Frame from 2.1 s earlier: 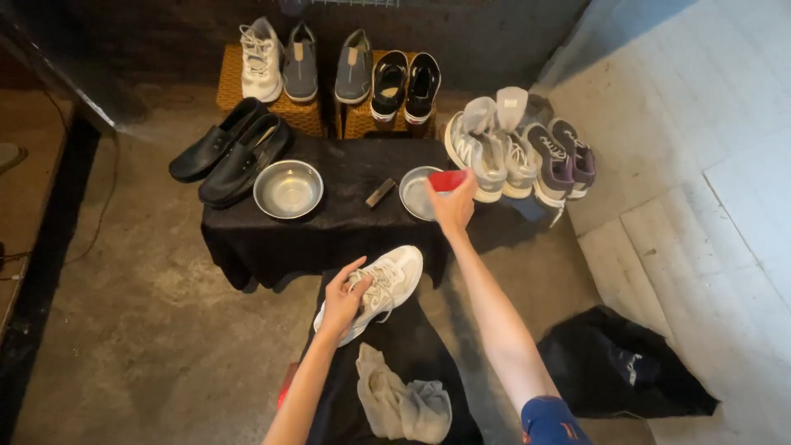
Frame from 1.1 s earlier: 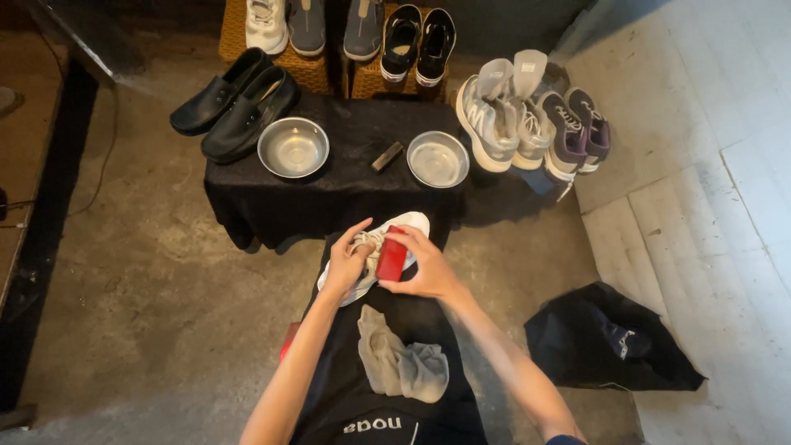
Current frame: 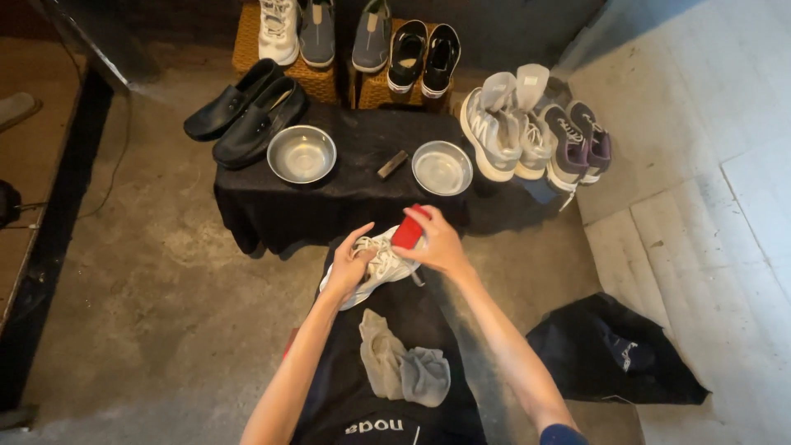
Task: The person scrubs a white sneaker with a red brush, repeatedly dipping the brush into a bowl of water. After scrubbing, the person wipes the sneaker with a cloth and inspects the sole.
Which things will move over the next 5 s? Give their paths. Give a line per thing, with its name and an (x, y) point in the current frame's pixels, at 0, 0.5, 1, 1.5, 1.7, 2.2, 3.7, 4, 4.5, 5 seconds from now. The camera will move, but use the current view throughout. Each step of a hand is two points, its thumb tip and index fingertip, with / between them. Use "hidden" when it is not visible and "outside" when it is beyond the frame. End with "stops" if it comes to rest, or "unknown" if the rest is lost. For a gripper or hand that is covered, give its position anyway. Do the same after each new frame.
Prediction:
red scrubbing brush: (410, 229) (418, 242) (397, 243) (394, 246) (419, 250) (426, 243) (403, 239) (406, 230) (383, 246) (401, 227)
right hand: (394, 252)/(406, 210) (402, 266)/(417, 223) (384, 274)/(393, 222) (382, 274)/(388, 229) (415, 280)/(409, 241) (415, 271)/(418, 228) (382, 253)/(407, 219) (388, 254)/(404, 212) (371, 275)/(372, 226) (388, 251)/(394, 209)

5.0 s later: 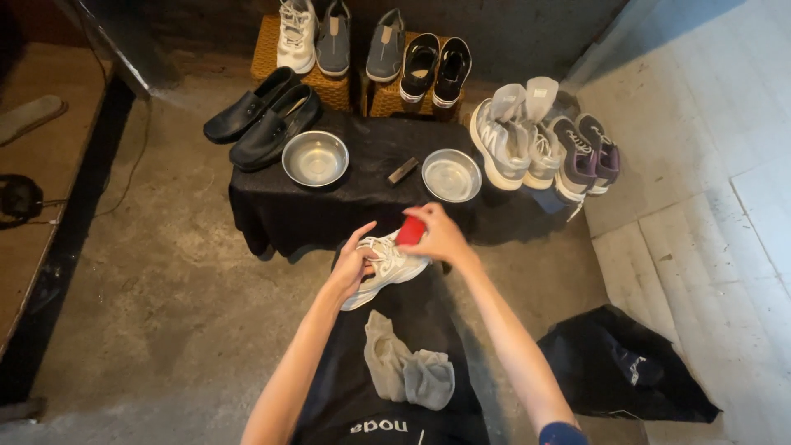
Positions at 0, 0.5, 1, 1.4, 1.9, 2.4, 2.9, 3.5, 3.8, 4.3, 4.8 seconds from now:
red scrubbing brush: (412, 230) (411, 232) (394, 251) (390, 254) (413, 234) (455, 173) (460, 148) (456, 166) (472, 142) (483, 139) (488, 143)
right hand: (398, 253)/(405, 212) (398, 257)/(405, 212) (385, 282)/(383, 231) (379, 286)/(379, 235) (401, 259)/(408, 212) (439, 183)/(465, 164) (438, 151)/(471, 135) (435, 172)/(472, 153) (449, 143)/(497, 127) (456, 141)/(507, 126) (461, 144)/(512, 132)

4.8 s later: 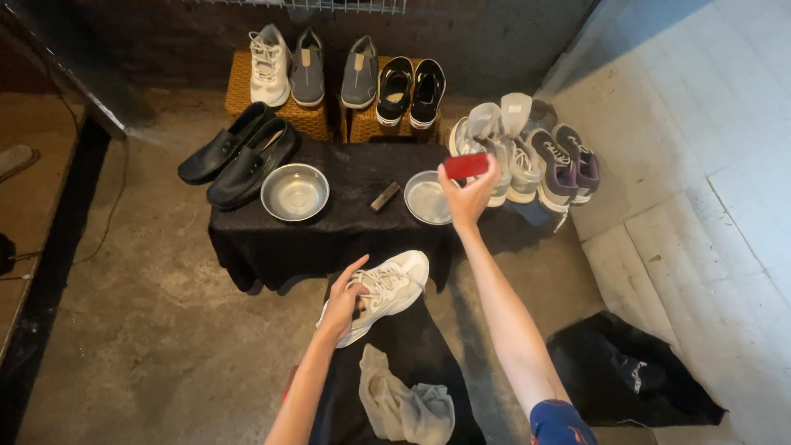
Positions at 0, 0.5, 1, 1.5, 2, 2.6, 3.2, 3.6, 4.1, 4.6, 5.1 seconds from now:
red scrubbing brush: (466, 166) (466, 172) (430, 216) (387, 303) (384, 274) (379, 276) (373, 293) (391, 270) (376, 279) (372, 289) (386, 288)
left hand: (365, 295)/(367, 259) (366, 294)/(367, 258) (367, 293)/(362, 253) (368, 298)/(354, 259) (375, 307)/(353, 260) (365, 308)/(346, 261) (355, 286)/(349, 256) (377, 317)/(363, 264) (379, 315)/(345, 260) (377, 313)/(344, 259) (361, 300)/(351, 259)
right hand: (440, 168)/(489, 153) (441, 172)/(488, 158) (406, 226)/(444, 200) (372, 335)/(384, 279) (372, 299)/(378, 253) (361, 301)/(375, 257) (357, 322)/(365, 273) (374, 289)/(387, 253) (358, 304)/(371, 263) (356, 315)/(368, 271) (369, 313)/(381, 268)

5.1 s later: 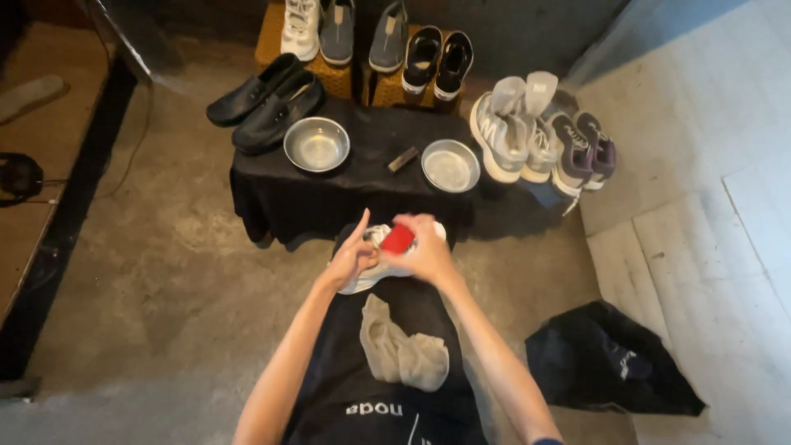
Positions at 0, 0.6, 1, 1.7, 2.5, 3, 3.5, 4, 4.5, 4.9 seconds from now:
white lace-up sneaker: (384, 256) (382, 255) (381, 256) (381, 255) (381, 267) stops
red scrubbing brush: (398, 239) (395, 255) (390, 247) (408, 245) (404, 274) (401, 272) (408, 259) (417, 242) stops
left hand: (372, 250)/(366, 212) (374, 234)/(367, 212) (373, 238)/(367, 213) (378, 239)/(357, 234) (377, 251)/(378, 225) (378, 262)/(373, 225) (380, 262)/(374, 224) (384, 267)/(381, 228) (382, 269)/(382, 230) (381, 272)/(384, 234)
right hand: (380, 259)/(394, 219) (388, 289)/(385, 238) (379, 277)/(381, 227) (391, 266)/(405, 223) (388, 305)/(397, 250) (386, 306)/(392, 250) (392, 287)/(403, 236) (401, 268)/(414, 216) stops

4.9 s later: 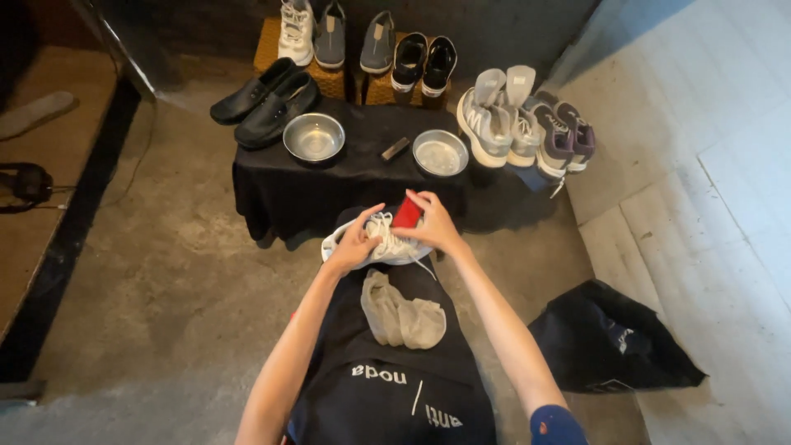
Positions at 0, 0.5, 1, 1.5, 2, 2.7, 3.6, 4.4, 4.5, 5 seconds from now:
red scrubbing brush: (408, 214) (408, 208) (406, 211) (402, 210) (396, 206) (406, 237) (409, 225) (402, 221) (407, 216) (395, 222)
left hand: (378, 241)/(380, 205) (379, 240)/(375, 201) (381, 236)/(374, 197) (379, 236)/(372, 198) (378, 238)/(371, 199) (376, 234)/(367, 193) (376, 235)/(370, 197) stops
right hand: (394, 235)/(407, 191) (393, 228)/(409, 186) (391, 231)/(407, 190) (387, 228)/(403, 189) (381, 223)/(398, 185) (394, 266)/(401, 217) (401, 251)/(402, 202) (386, 238)/(404, 199) (391, 227)/(413, 197) (377, 235)/(398, 203)

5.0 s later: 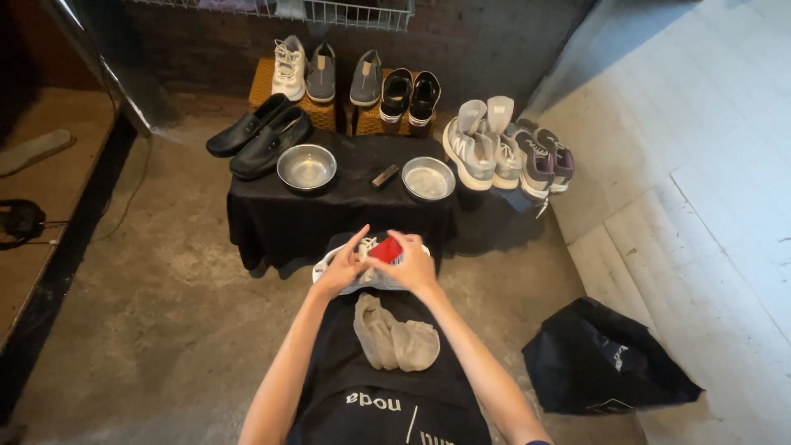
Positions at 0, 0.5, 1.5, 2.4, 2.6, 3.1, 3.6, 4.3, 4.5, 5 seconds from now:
red scrubbing brush: (386, 250) (387, 252) (379, 250) (374, 246) (394, 244) (387, 259) (391, 274) (399, 243) (393, 264) (393, 266)
right hand: (368, 263)/(388, 232) (369, 259)/(391, 234) (360, 258)/(384, 234) (356, 254)/(378, 230) (379, 250)/(404, 229) (370, 271)/(387, 240) (374, 292)/(390, 256) (382, 260)/(398, 227) (379, 285)/(389, 246) (382, 293)/(387, 252)

